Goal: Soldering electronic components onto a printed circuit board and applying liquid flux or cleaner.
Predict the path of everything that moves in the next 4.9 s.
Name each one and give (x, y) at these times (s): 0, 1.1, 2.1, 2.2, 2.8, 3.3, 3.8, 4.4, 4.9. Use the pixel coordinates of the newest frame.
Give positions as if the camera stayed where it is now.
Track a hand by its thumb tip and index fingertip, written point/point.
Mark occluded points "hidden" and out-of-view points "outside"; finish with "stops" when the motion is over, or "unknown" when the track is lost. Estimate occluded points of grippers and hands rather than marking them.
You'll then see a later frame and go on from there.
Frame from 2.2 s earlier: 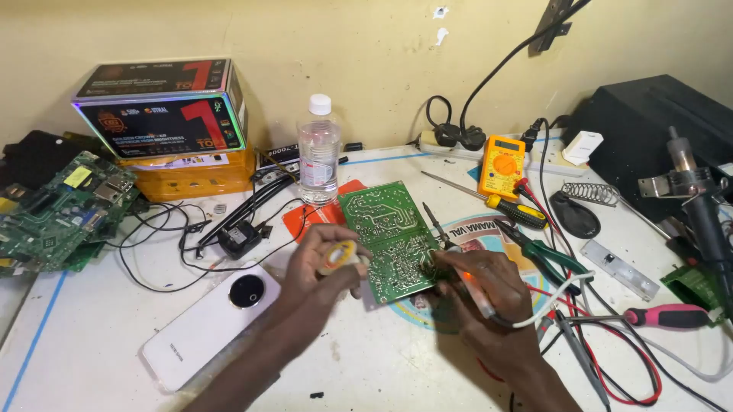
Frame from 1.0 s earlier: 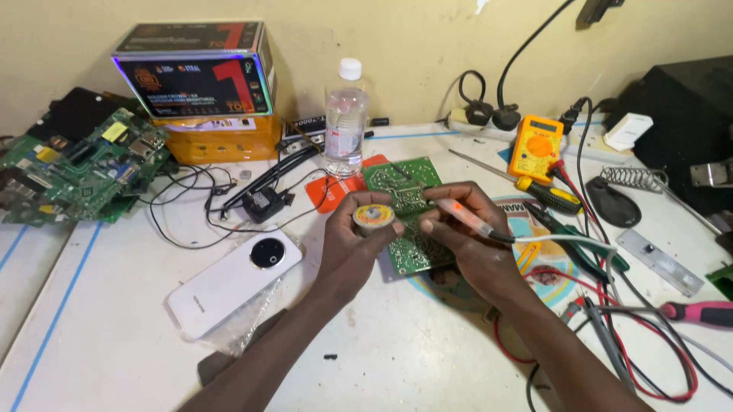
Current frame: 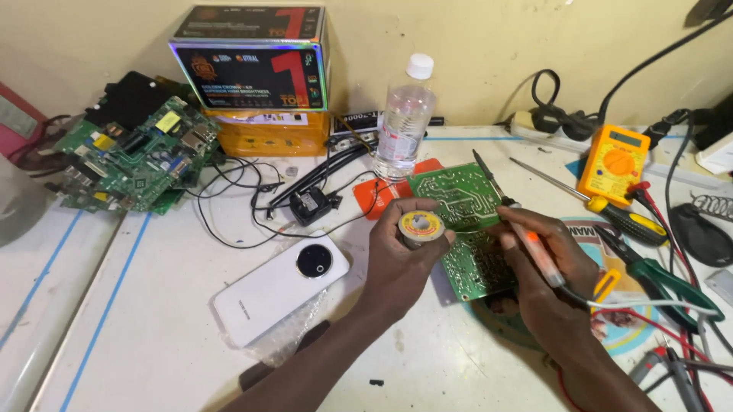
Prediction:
solder wire spool with yellow label: (420, 228) (452, 227) (436, 225) stops
soldering iron with clear handle: (527, 238) (625, 244) (589, 255) (586, 255) (584, 261) (585, 261) (587, 258) (585, 261) (581, 261)
left hand: (452, 234)/(437, 211) (466, 239)/(468, 205) (458, 235)/(454, 210) stops
right hand: (504, 236)/(506, 211) (605, 239)/(602, 234) (578, 248)/(566, 242) (578, 249)/(566, 244) (570, 259)/(562, 247) (568, 253)/(564, 247) (573, 248)/(563, 249) (565, 255)/(562, 253) (563, 260)/(563, 248)

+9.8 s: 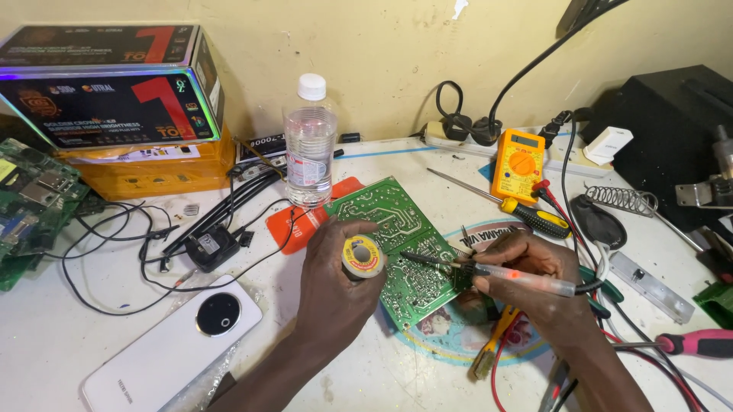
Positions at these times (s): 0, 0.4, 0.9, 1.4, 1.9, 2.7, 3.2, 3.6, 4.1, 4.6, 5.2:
solder wire spool with yellow label: (362, 256) (357, 257) (360, 256) (362, 258) (352, 257) (337, 254) (336, 281) (325, 279) stops
soldering iron with clear handle: (502, 272) (502, 269) (518, 257) (529, 255) outside (727, 229) stops
clear plastic bottle with white cap: (309, 144) (309, 144) (309, 144) (309, 144) (309, 144) (309, 144) (309, 144) (309, 144) (309, 143) (305, 128) (326, 208)
small brush with yellow handle: (497, 336) (497, 336) (497, 336) (497, 336) (497, 336) (497, 336) (497, 336) (507, 326) (499, 323) (536, 264) (529, 253)
left hand: (382, 261)/(374, 230) (381, 261)/(372, 231) (382, 259)/(373, 230) (383, 261)/(376, 229) (372, 255)/(357, 223) (355, 253)/(338, 216) (352, 280)/(354, 248) (380, 289)/(384, 249) (348, 172)/(278, 128) (328, 179)/(313, 78) (276, 205)/(351, 185)
right hand: (477, 284)/(487, 267) (481, 275)/(487, 259) (504, 260)/(506, 251) (508, 260)/(511, 249) (700, 204)/(723, 212) (689, 214)/(691, 230) (584, 226)/(581, 259) (525, 307)/(498, 304) (501, 337)/(491, 334) (533, 269)/(532, 262) (536, 259)/(527, 246)

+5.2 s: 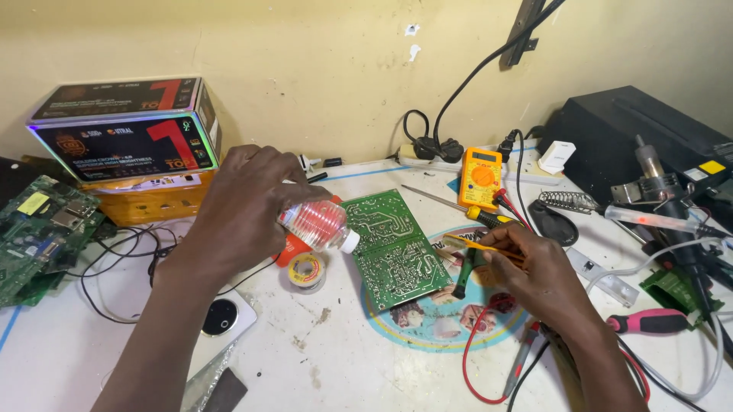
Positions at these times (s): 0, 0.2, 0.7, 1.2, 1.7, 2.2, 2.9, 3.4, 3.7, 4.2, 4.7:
clear plastic bottle with white cap: (309, 220) (315, 225) (326, 219) (337, 230) (344, 224) (332, 220) (299, 170) (297, 158) (308, 165) stops
small brush with yellow handle: (486, 250) (484, 248) (484, 247) (464, 262) (466, 273) (468, 270) (476, 253) (479, 234) (468, 246) (464, 256) (450, 247)
left hand: (266, 217)/(327, 198) (273, 222)/(335, 202) (289, 219)/(339, 193) (300, 233)/(352, 207) (306, 227)/(357, 200) (300, 221)/(343, 196) (320, 199)/(299, 156) (323, 164)/(282, 132) (319, 181)/(265, 134) (417, 298)/(352, 238) (419, 300)/(362, 235)
right hand: (486, 252)/(481, 243) (488, 251)/(483, 241) (490, 253)/(485, 239) (444, 287)/(450, 260) (453, 289)/(448, 257) (454, 283)/(452, 260) (460, 272)/(458, 258) (482, 244)/(472, 230) (470, 258)/(457, 236) (469, 258)/(475, 259) (458, 246)/(457, 251)

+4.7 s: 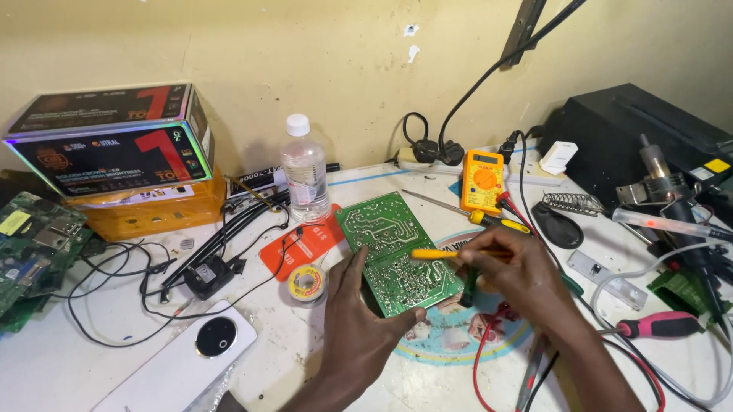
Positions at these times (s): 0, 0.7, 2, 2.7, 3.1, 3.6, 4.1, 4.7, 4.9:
green circuit board with solder traces: (396, 253) (403, 254) (407, 242) (395, 247) (393, 246) (394, 243) (398, 242) stops
soldering iron with clear handle: (639, 220) (639, 220) (639, 220) (639, 220) (639, 220) (648, 223) outside (682, 240) (671, 236)
small brush with yellow handle: (455, 255) (460, 246) (473, 272) (497, 246) (493, 239) (474, 269) stops
left hand: (424, 312)/(363, 244) (426, 320)/(369, 244) (412, 321)/(386, 240) (412, 307)/(370, 237) (407, 299)/(366, 237) (403, 295)/(371, 244) (400, 298)/(405, 290) (405, 301)/(410, 296) (391, 302)/(407, 293)
right hand: (463, 254)/(462, 258) (467, 244)/(471, 247) (481, 271)/(488, 270) (498, 244)/(509, 246) (496, 253)/(501, 240) (623, 211)/(627, 230) outside (680, 232)/(690, 237) (668, 226)/(663, 209)

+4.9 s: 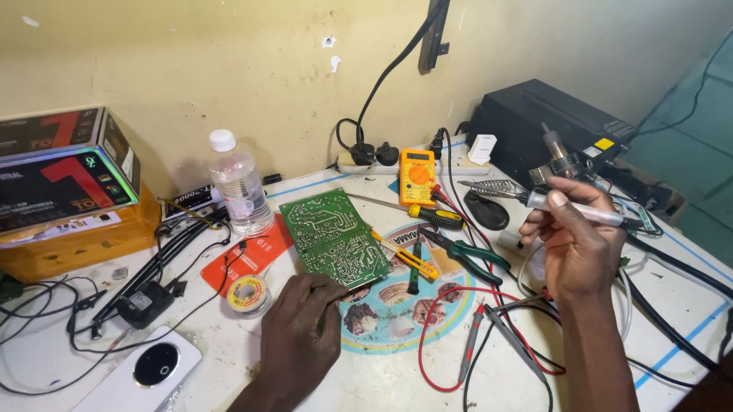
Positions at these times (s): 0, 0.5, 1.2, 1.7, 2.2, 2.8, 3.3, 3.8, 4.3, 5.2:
solder wire spool with yellow label: (247, 295) (247, 295) (324, 309) (318, 296) (317, 301) (310, 301) (310, 302) (311, 304) (294, 292) (331, 260)
soldering iron with clear handle: (554, 205) (493, 223) (389, 260) (381, 265) (383, 265) (374, 275) (381, 267) (383, 270) (389, 265) (442, 224)
left hand: (329, 299)/(343, 288) (287, 280)/(284, 243) (346, 324)/(351, 291) (346, 305)/(334, 274) (345, 307)/(338, 281) (344, 307)/(334, 280) (342, 312)/(332, 281) (347, 310)/(333, 282) (323, 294)/(309, 269) (341, 272)/(343, 237)
right hand: (553, 197)/(550, 183) (485, 216)/(475, 205) (368, 301)/(365, 249) (362, 296)/(361, 260) (371, 291)/(365, 258) (367, 293)/(357, 274) (368, 284)/(359, 257) (370, 273)/(360, 248) (374, 266)/(366, 245) (450, 219)/(443, 215)

